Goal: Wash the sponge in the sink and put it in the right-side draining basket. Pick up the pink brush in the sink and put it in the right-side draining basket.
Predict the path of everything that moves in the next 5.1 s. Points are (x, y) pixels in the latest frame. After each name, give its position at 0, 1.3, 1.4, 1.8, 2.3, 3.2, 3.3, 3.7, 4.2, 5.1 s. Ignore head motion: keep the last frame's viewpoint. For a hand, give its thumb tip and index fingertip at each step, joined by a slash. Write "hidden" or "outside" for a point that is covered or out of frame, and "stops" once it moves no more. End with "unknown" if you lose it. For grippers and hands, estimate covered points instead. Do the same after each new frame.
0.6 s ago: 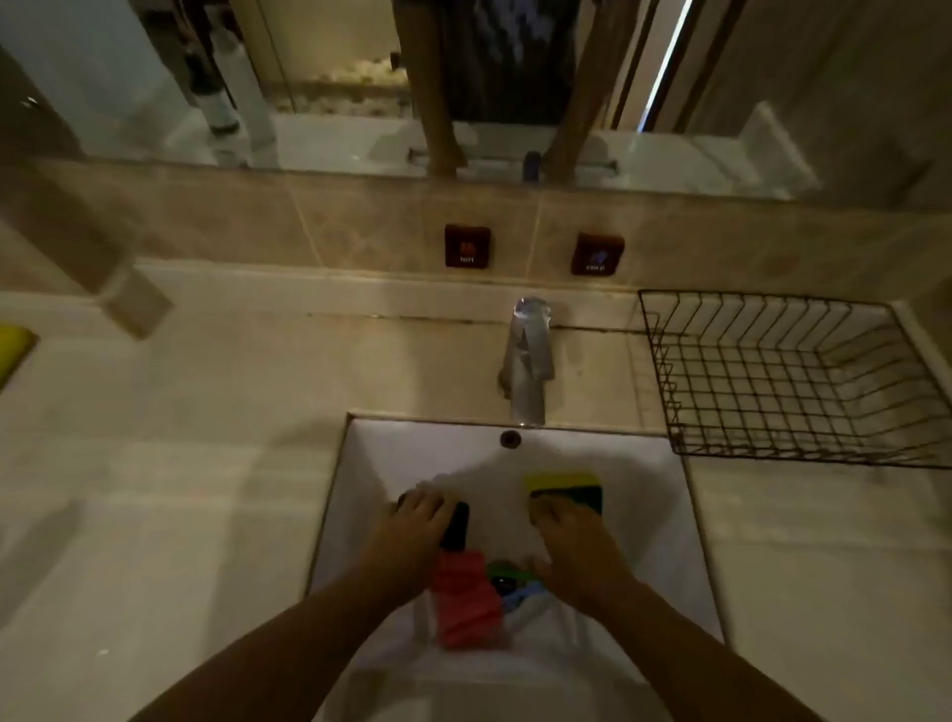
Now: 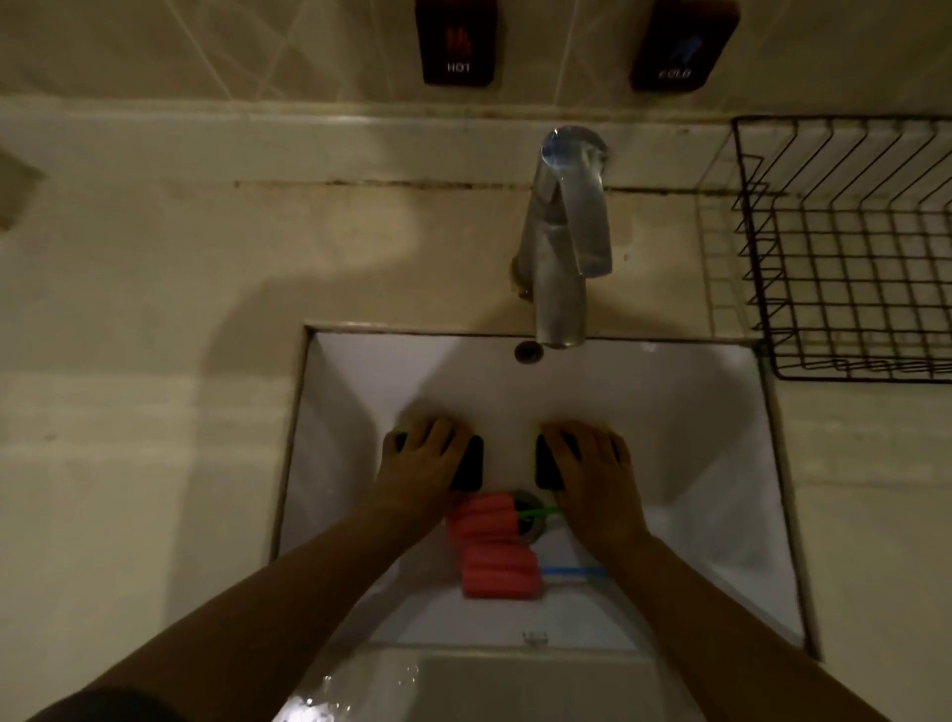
green and yellow sponge: (434, 462) (547, 481) (590, 458) (822, 327) (872, 224) (793, 207) stops
green and yellow sponge: (577, 462) (743, 497) (797, 481) outside outside (895, 214) (899, 214) (909, 218) stops
pink sponge brush with blue handle: (538, 572) (538, 572) (538, 572) (538, 572) (538, 572) (538, 572) (538, 572) (538, 572) (538, 572) (558, 568)
left hand: (460, 488)/(461, 430) (601, 530)/(609, 390) (649, 517)/(658, 375) (875, 384)/(910, 235) (905, 250)/(913, 177) (807, 227)/(823, 181) (803, 233)/(819, 188) (842, 239)/(851, 210) (662, 387)/(679, 328) (556, 556)/(563, 537)
right hand: (566, 487)/(556, 438) (669, 518)/(670, 401) (714, 503)/(726, 385) (916, 386)/outside outside (887, 231)/(879, 167) (884, 231)/(884, 165) (901, 251)/(888, 208) (728, 393)/(725, 323) (566, 520)/(569, 512)

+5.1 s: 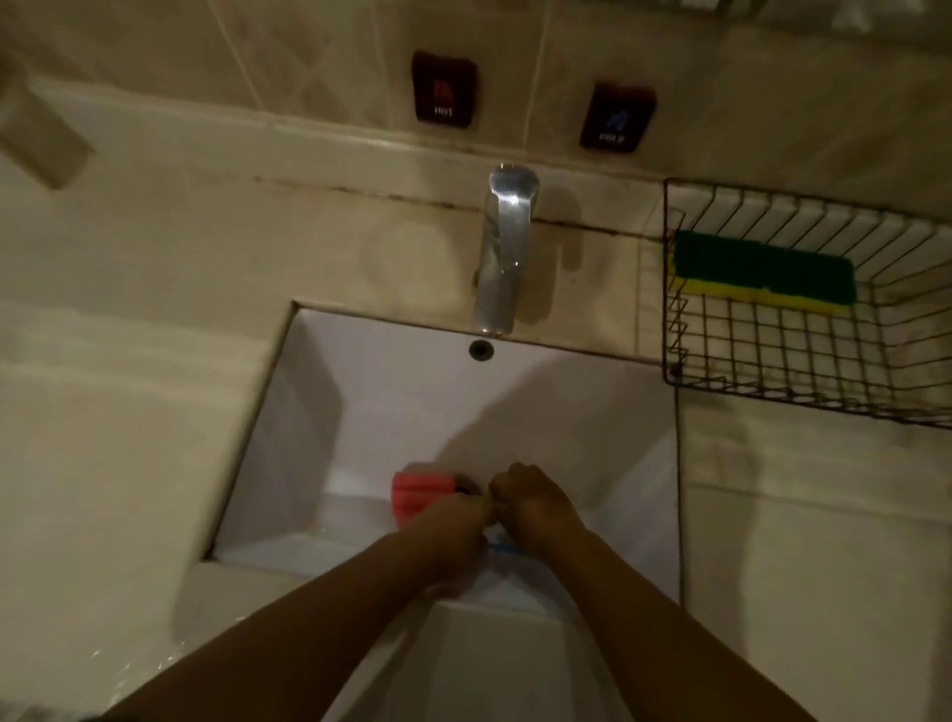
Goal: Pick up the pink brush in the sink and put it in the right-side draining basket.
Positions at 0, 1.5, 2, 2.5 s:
pink sponge brush with green handle: (464, 500) (664, 330) (792, 313) (734, 331)
pink sponge brush with blue handle: (483, 546) (688, 424) (859, 356) (790, 362)
left hand: (482, 532)/(492, 520) (731, 405)/(694, 425) (862, 343)/(839, 350) (770, 358)/(768, 362)
right hand: (498, 505)/(503, 501) (733, 342)/(727, 357) (852, 313)/(857, 323) (790, 315)/(779, 321)

